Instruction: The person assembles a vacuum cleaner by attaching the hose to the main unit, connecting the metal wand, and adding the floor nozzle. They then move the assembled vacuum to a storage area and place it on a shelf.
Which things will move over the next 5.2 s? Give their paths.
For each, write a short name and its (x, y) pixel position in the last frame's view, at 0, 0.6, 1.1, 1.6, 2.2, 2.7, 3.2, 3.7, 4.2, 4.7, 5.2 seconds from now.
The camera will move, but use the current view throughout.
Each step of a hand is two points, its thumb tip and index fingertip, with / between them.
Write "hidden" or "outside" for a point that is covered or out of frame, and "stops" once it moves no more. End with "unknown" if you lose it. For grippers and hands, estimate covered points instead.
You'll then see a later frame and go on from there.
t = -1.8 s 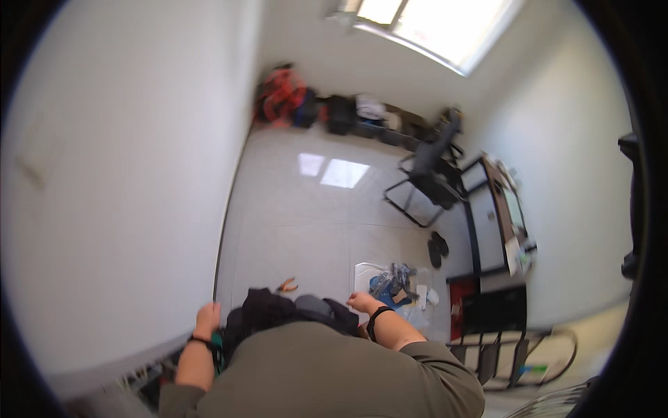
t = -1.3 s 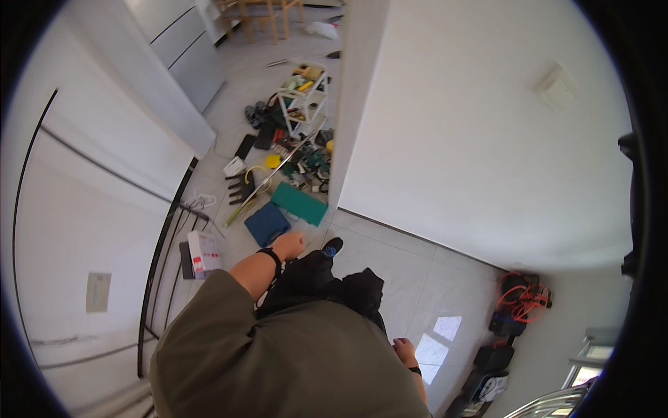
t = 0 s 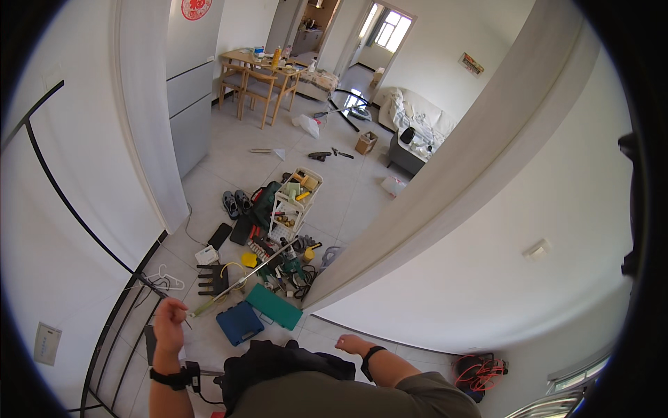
left hand: (163, 305)/(180, 311) outside/(456, 373) outside/(392, 310) (158, 317)/(159, 319) (156, 296)/(156, 298) (176, 195)/(174, 198) (230, 129)/(228, 133) (235, 117)/(234, 120) (249, 105)/(248, 108) (284, 100)/(283, 102) (319, 93)/(317, 95)
right hand: (335, 348)/(339, 347) (339, 329)/(342, 328) (330, 326)/(335, 326) (307, 313)/(312, 314) (274, 281)/(280, 282) (266, 218)/(269, 223) (279, 183)/(280, 189) (278, 139)/(280, 145) (307, 126)/(307, 131) (335, 124)/(335, 129) (356, 115)/(356, 120)

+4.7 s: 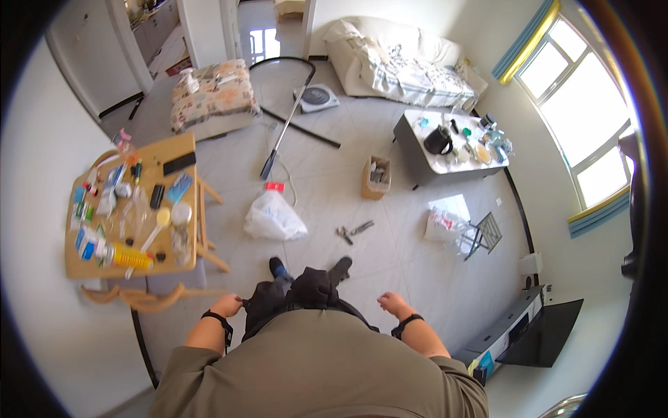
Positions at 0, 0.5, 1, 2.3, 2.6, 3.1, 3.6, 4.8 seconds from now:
black flexible vacuum hose: (267, 60) (267, 60) (267, 60) (267, 60) (275, 55) (262, 50) (270, 40) (270, 80)
metal vacuum wand with black nozzle: (284, 132) (284, 132) (284, 132) (284, 132) (293, 131) (298, 112) (305, 82) (291, 133)
left hand: (240, 305)/(240, 305) (269, 198)/(265, 198) (283, 150)/(283, 154) (326, 111)/(309, 118) (325, 108)/(306, 114) (318, 99)/(304, 102) (321, 61)/(314, 60) (305, 91)/(306, 92)
right hand: (377, 301)/(380, 303) (384, 219)/(386, 223) (378, 122)/(380, 126) (317, 84)/(314, 83) (308, 90)/(306, 91) (317, 75)/(316, 76) (328, 40)/(325, 41) (323, 34)/(318, 35)

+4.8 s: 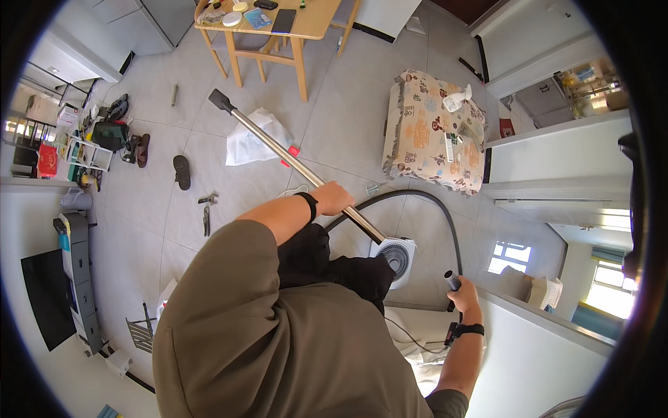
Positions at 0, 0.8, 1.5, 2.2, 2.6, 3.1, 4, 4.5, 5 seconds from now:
black flexible vacuum hose: (417, 192) (426, 139) (425, 177) (429, 201) (429, 199) (435, 200) (499, 189) (488, 261) (423, 279)
metal vacuum wand with black nozzle: (297, 165) (296, 190) (290, 189) (282, 192) (298, 153) stops
left hand: (344, 205)/(343, 207) (335, 205)/(336, 205) (336, 198)/(337, 198) (333, 212)/(334, 207) (322, 242)/(318, 238) (359, 242)/(356, 235) (398, 216)/(402, 204) (479, 225)/(488, 223) (619, 223)/(615, 188)
right hand: (451, 292)/(455, 284) (409, 294)/(417, 290) (351, 258)/(349, 257) (350, 258)/(352, 252) (356, 257)/(359, 252) (376, 254)/(381, 250) (420, 240)/(429, 233) (526, 280)/(538, 273) unknown

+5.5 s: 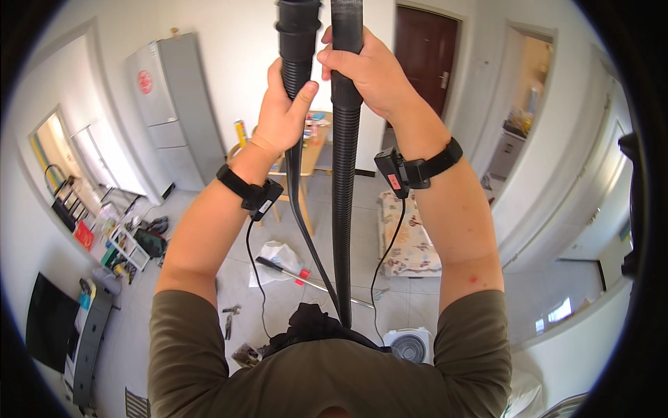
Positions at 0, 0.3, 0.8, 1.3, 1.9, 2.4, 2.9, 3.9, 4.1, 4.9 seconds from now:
black flexible vacuum hose: (343, 313) (244, 291) (188, 285) (177, 273) (163, 206) (182, 168) (150, 147) (124, 142) (121, 144) (108, 148)
left hand: (316, 84)/(290, 60) (239, 127)/(199, 81) (100, 170)/(83, 172) (45, 201)/(32, 223) (78, 131)/(58, 147) (96, 119)/(83, 129) (94, 117)/(88, 122) (79, 130)/(75, 132) (77, 133)/(72, 136) (72, 130)/(67, 133)
right hand: (324, 58)/(324, 43) (190, 77)/(194, 61) (191, 223)/(180, 198) (263, 242)/(267, 235) (259, 225)/(263, 225) (243, 208)/(247, 211) (196, 182)/(199, 182) (158, 169)/(161, 171) (151, 167)/(154, 170) (133, 166)/(134, 169)

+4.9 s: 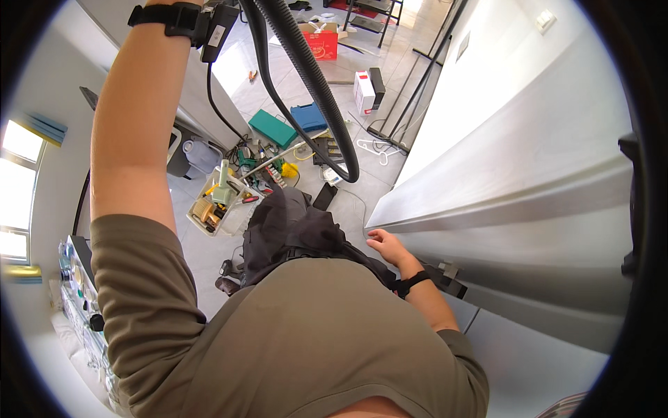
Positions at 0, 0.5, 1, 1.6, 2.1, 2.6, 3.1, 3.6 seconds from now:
black flexible vacuum hose: (352, 179) (339, 109) (282, 14) outside outside outside outside outside
right hand: (368, 242)/(369, 236) (370, 203)/(371, 200) (368, 83)/(371, 83) outside outside outside outside outside

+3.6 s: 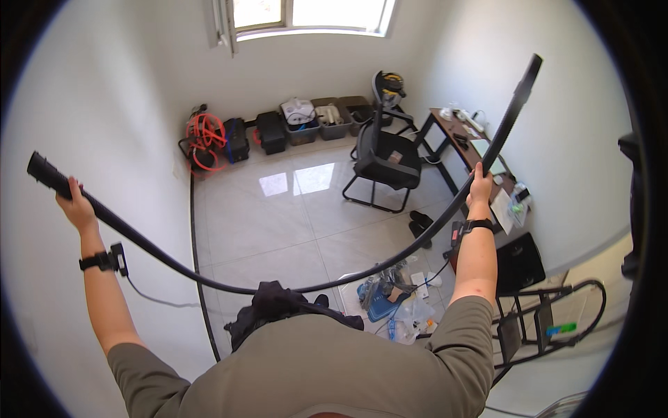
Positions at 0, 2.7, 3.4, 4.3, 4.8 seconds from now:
black flexible vacuum hose: (292, 291) (303, 44) (270, 43) (261, 39) (244, 55)
left hand: (71, 177)/(68, 182) (134, 91)/(127, 96) (159, 52)/(147, 67) (153, 56)/(149, 62) (157, 57)/(154, 60)
right hand: (480, 162)/(478, 168) (379, 45)/(380, 50) (391, 38)/(397, 45) (383, 32)/(388, 38) (374, 25)/(380, 31)

